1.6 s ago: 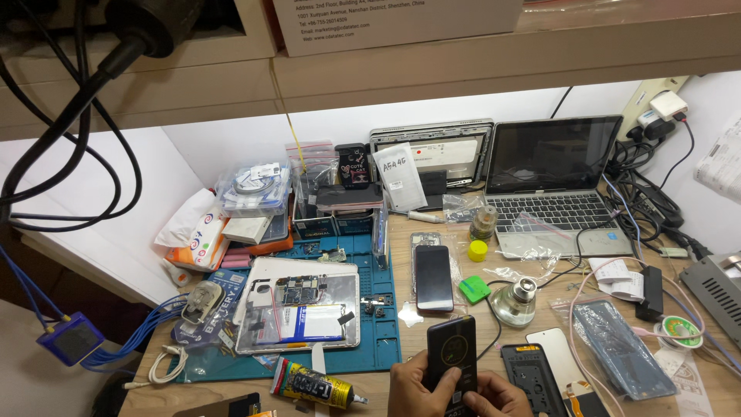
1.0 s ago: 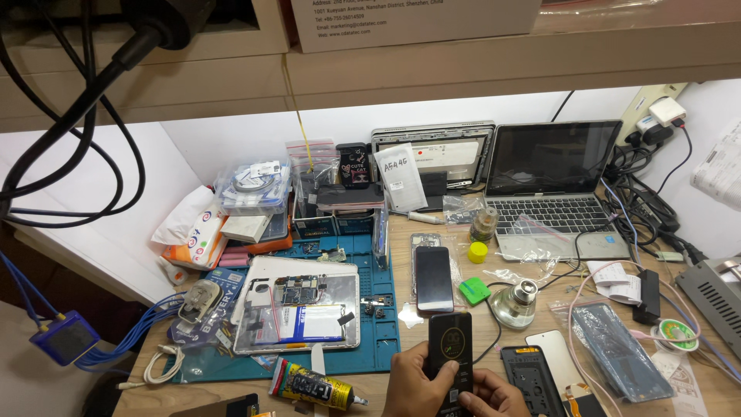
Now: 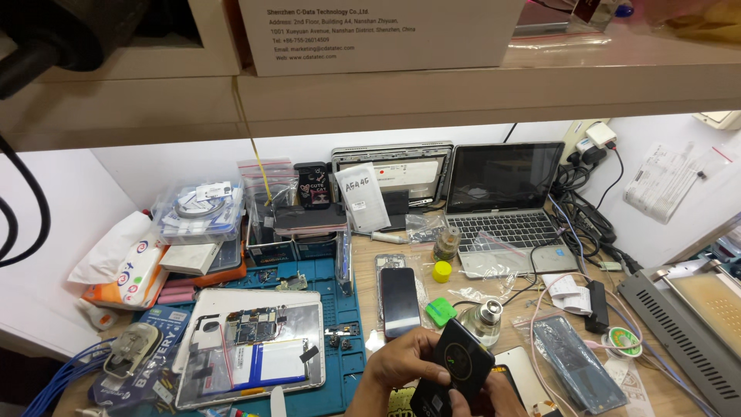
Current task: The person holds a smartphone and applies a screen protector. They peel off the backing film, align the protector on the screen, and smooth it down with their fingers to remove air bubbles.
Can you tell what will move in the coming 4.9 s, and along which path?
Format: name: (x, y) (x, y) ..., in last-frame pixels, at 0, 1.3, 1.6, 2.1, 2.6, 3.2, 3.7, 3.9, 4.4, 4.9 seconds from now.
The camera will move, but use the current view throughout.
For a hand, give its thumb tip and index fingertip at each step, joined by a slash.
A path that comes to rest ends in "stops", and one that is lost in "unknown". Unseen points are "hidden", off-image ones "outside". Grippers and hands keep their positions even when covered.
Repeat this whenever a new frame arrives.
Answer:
black smartphone: (454, 371) (447, 371) (415, 316) (396, 311) (390, 309) (410, 313) (430, 316) (432, 317) (425, 315) (425, 315)
printed screen protector film: (454, 371) (447, 371) (415, 316) (396, 311) (390, 309) (410, 313) (430, 316) (432, 317) (425, 315) (425, 315)
left hand: (447, 379)/(462, 367) (441, 376)/(455, 361) (406, 306)/(413, 299) (385, 307)/(377, 299) (378, 306)/(375, 304) (386, 307)/(389, 303) (406, 313)/(401, 305) (406, 313)/(400, 309) (398, 311)/(391, 309) (397, 309)/(389, 305)
right hand: (454, 389)/(464, 371) (447, 395)/(462, 364) (444, 396)/(458, 348) (430, 351)/(441, 325) (410, 326)/(423, 319) (432, 319)/(440, 318) (455, 321)/(463, 316) stops

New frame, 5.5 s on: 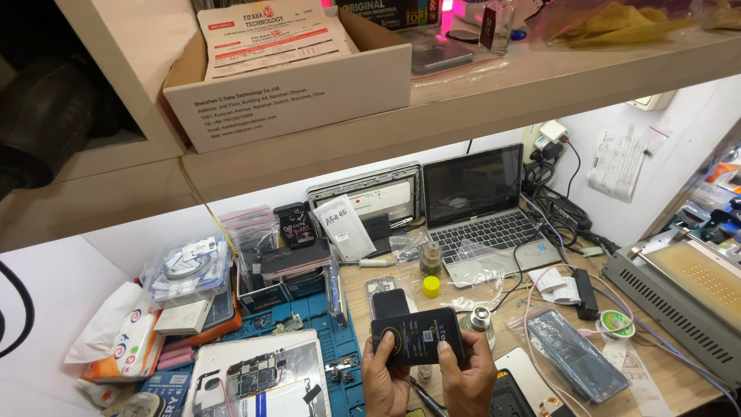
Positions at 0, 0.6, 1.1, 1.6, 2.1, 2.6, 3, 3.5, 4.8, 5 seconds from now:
black smartphone: (417, 338) (419, 343) (415, 351) (424, 347) (437, 383) (436, 378) (428, 371) (433, 367) (409, 357) (401, 350)
printed screen protector film: (417, 338) (419, 343) (415, 351) (424, 347) (437, 383) (435, 380) (430, 379) (437, 377) (417, 368) (409, 357)
left hand: (391, 333)/(384, 328) (392, 334)/(389, 321) (387, 337)/(377, 333) (415, 344)/(408, 329) (438, 380)/(442, 360) (436, 370)/(435, 352) (426, 362)/(426, 341) (431, 360)/(430, 338) (403, 341)/(399, 329) (391, 334)/(391, 330)
right hand: (443, 343)/(452, 335) (443, 355)/(453, 345) (446, 365)/(447, 340) (445, 376)/(452, 360) (458, 342)/(453, 315) (444, 351)/(444, 351) (454, 377)/(448, 372) (445, 364)/(449, 368) (449, 367)/(429, 363) (476, 364)/(434, 359)

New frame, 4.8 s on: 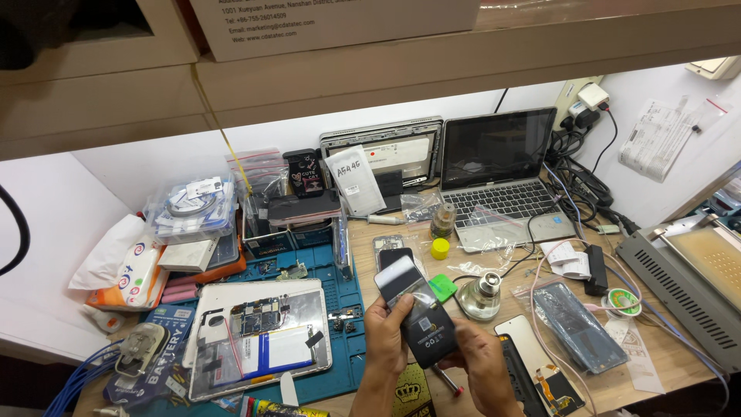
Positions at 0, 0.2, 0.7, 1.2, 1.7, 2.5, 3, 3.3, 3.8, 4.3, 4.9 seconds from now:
black smartphone: (417, 313) (409, 305) (381, 295) (411, 323) (417, 332) (412, 328) (399, 321) (405, 321) (414, 321) (417, 337) (427, 337)
printed screen protector film: (424, 324) (416, 313) (390, 301) (411, 336) (416, 343) (412, 340) (400, 334) (406, 333) (415, 335) (416, 349) (426, 350)
left hand: (413, 298)/(408, 285) (400, 290)/(400, 285) (372, 284)/(369, 281) (410, 311)/(411, 294) (418, 316)/(423, 296) (412, 312)/(417, 296) (396, 307)/(400, 295) (401, 305)/(406, 293) (414, 311)/(417, 298) (419, 320)/(425, 305) (430, 324)/(437, 306)
right hand: (457, 327)/(435, 321) (484, 326)/(440, 317) (448, 323)/(444, 348) (482, 335)/(478, 342) (477, 297)/(473, 329) (500, 302)/(491, 306) (500, 318)/(494, 320) (501, 337)/(505, 378) (492, 374)/(487, 375) (472, 304)/(458, 281) (455, 293)/(447, 279)

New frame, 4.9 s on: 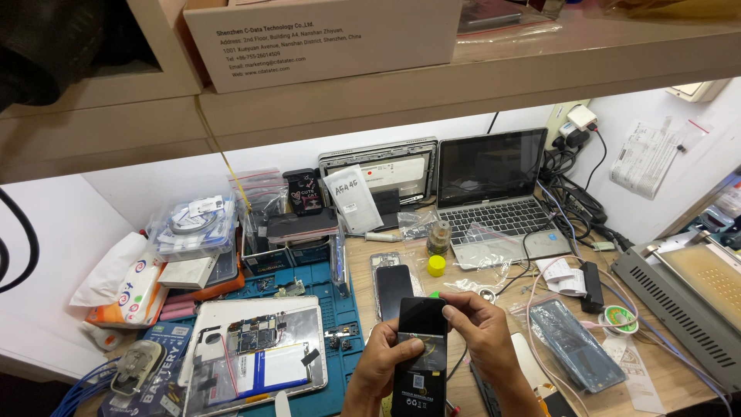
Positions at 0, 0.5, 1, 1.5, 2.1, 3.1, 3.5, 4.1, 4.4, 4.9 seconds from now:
black smartphone: (420, 357) (421, 357) (429, 365) (432, 377) (436, 382) outside outside outside outside outside
printed screen protector film: (419, 370) (419, 370) (427, 379) (427, 392) (430, 396) outside outside outside stops
left hand: (423, 343)/(430, 325) (423, 342)/(432, 324) (432, 358)/(438, 336) (442, 374)/(448, 352) (445, 380)/(452, 360) outside/(385, 408) outside/(393, 413) outside/(382, 411) (391, 411)/(388, 405) (390, 410)/(384, 402)
right hand: (447, 311)/(440, 297) (458, 315)/(460, 287) (460, 322)/(450, 310) (467, 333)/(474, 340) (460, 311)/(469, 329) (415, 379)/(424, 391) (408, 371)/(414, 387) (425, 332)/(419, 328) (399, 361)/(400, 343) (390, 363)/(397, 368)

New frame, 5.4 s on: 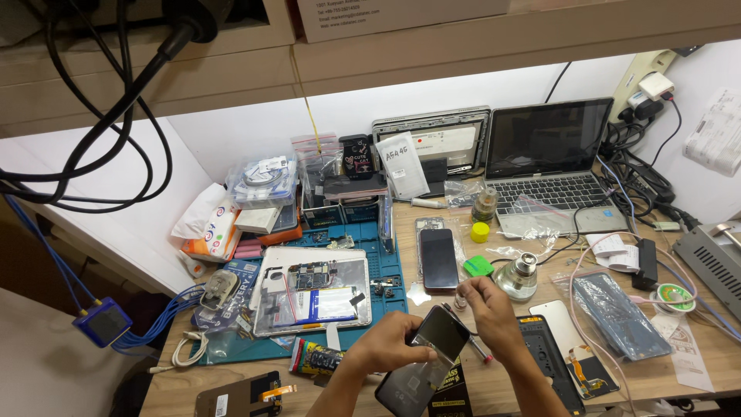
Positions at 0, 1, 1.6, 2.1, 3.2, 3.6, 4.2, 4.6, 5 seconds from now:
black smartphone: (423, 361) (421, 338) (429, 346) (439, 349) (438, 355) (435, 363) (437, 371) (440, 376) (430, 369)
printed screen protector film: (416, 374) (422, 350) (429, 358) (439, 361) (439, 366) (435, 376) (436, 386) (439, 391) (430, 382)
left hand: (435, 355)/(427, 353) (425, 321)/(426, 312) (433, 327)/(434, 319) (442, 332)/(446, 321) (438, 338)/(439, 326) (439, 350)/(440, 335) (445, 364)/(447, 352) (448, 370)/(448, 357) (436, 355)/(438, 343)
right hand: (463, 285)/(457, 293) (475, 306)/(484, 338) (453, 313)/(446, 287) (464, 296)/(455, 295) (468, 334)/(452, 299) (473, 301)/(474, 305) (461, 321)/(465, 326) (454, 322)/(464, 330) (486, 282)/(487, 307)

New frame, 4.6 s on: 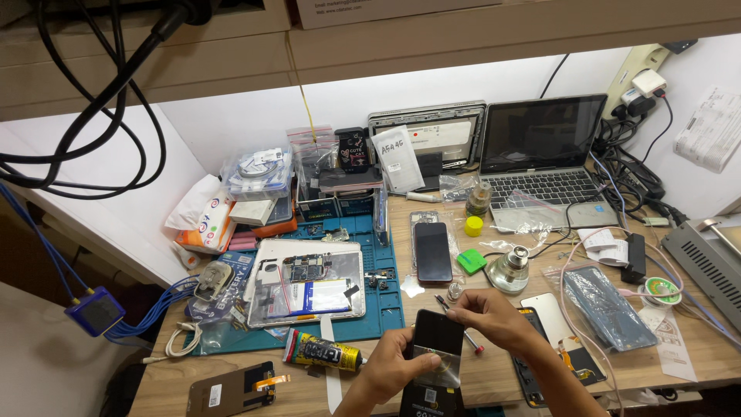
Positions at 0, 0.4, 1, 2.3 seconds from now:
left hand: (441, 359)/(442, 347) (430, 345)/(432, 333) (434, 352)/(437, 337) (419, 345)/(417, 334)
right hand: (448, 313)/(457, 321) (479, 274)/(480, 298) (447, 305)/(445, 318) (491, 394)/outside

